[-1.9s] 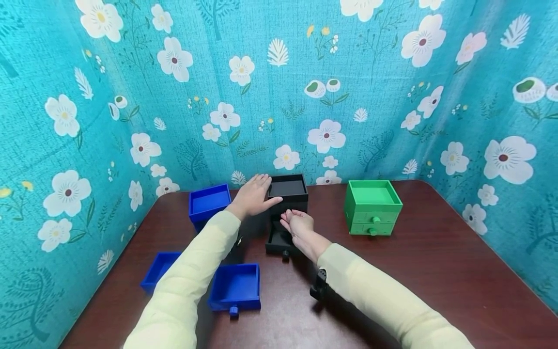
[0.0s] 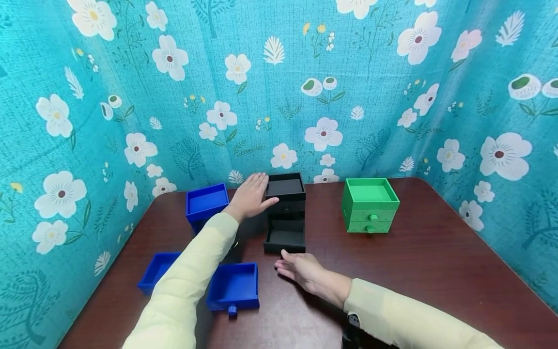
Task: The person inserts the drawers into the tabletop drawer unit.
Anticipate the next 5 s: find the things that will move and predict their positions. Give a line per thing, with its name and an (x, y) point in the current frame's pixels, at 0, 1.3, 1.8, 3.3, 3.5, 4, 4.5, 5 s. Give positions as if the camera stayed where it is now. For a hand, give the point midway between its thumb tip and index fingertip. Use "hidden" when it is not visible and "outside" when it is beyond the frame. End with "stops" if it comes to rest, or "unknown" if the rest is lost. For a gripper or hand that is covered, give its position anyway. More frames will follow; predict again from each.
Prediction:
right hand: (286, 255) (290, 253) (292, 250) (292, 242) (292, 242) (292, 241) (291, 238) (290, 237)

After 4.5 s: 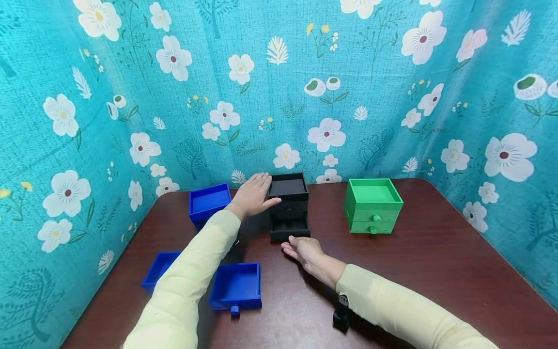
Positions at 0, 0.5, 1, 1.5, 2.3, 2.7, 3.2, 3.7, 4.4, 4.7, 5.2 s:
black drawer: (289, 228) (289, 227) (290, 226) (289, 224) (289, 221) (289, 219) stops
right hand: (294, 239) (293, 238) (294, 236) (293, 235) (294, 229) (293, 225) (294, 222) (293, 220) (291, 223) (287, 231) (284, 244)

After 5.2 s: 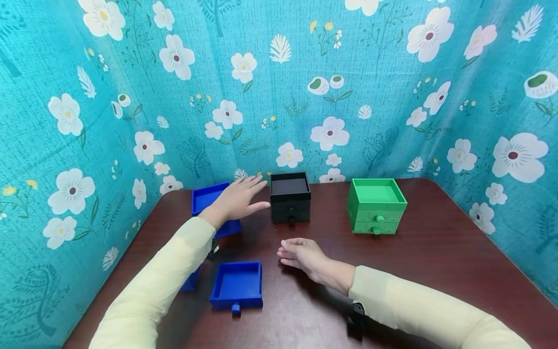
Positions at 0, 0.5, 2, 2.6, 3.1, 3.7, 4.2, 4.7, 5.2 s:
blue drawer: (237, 285) (237, 285) (237, 285) (237, 285) (237, 283) (240, 281) (239, 268) (237, 253) (233, 242)
left hand: (272, 193) (230, 191) (199, 202) stops
right hand: (285, 244) (277, 269) (244, 320) (237, 317) (235, 312) (240, 306) (242, 291) (242, 275) (238, 261)

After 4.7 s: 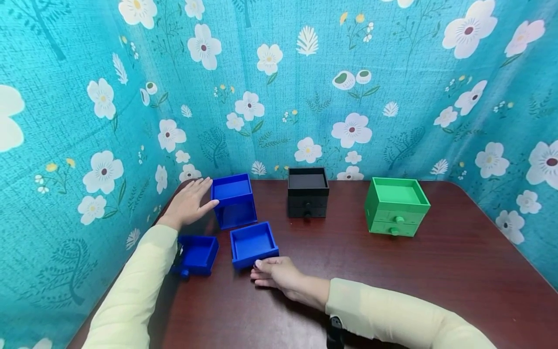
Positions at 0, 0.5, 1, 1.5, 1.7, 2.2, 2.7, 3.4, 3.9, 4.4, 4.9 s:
blue drawer: (254, 244) (250, 234) (241, 227) (238, 223) (238, 222) (235, 220) (235, 219) (234, 216) stops
right hand: (258, 266) (255, 252) (247, 245) (243, 241) (242, 239) (237, 238) (238, 237) (235, 234) (236, 230) (237, 227) (239, 224)

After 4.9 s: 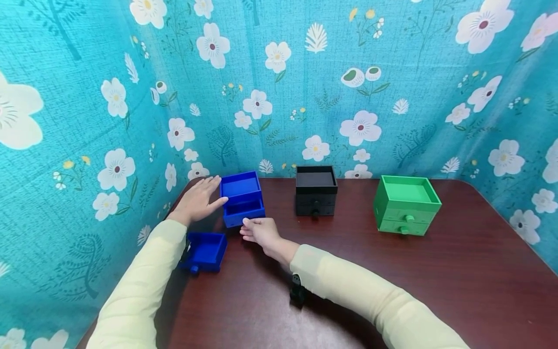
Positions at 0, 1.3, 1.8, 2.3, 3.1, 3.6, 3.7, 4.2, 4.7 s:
right hand: (247, 222) (247, 212) (247, 209) (247, 210) (238, 236) (223, 261) (222, 263) (218, 265) (217, 268)

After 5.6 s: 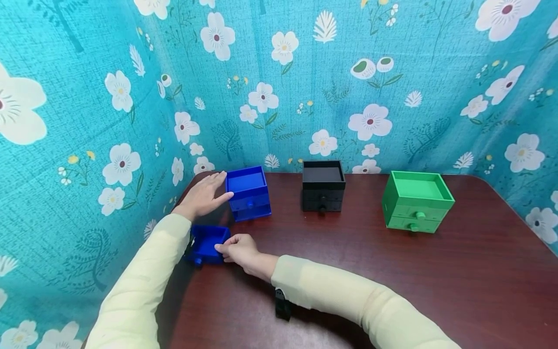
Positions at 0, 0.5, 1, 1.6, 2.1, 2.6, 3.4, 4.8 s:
blue drawer: (208, 244) (208, 245) (214, 243) (217, 243) (217, 243) (217, 242) (219, 244) (253, 229)
right hand: (223, 248) (226, 245) (236, 238) (246, 243) (232, 265) (221, 263) (223, 261) (256, 244)

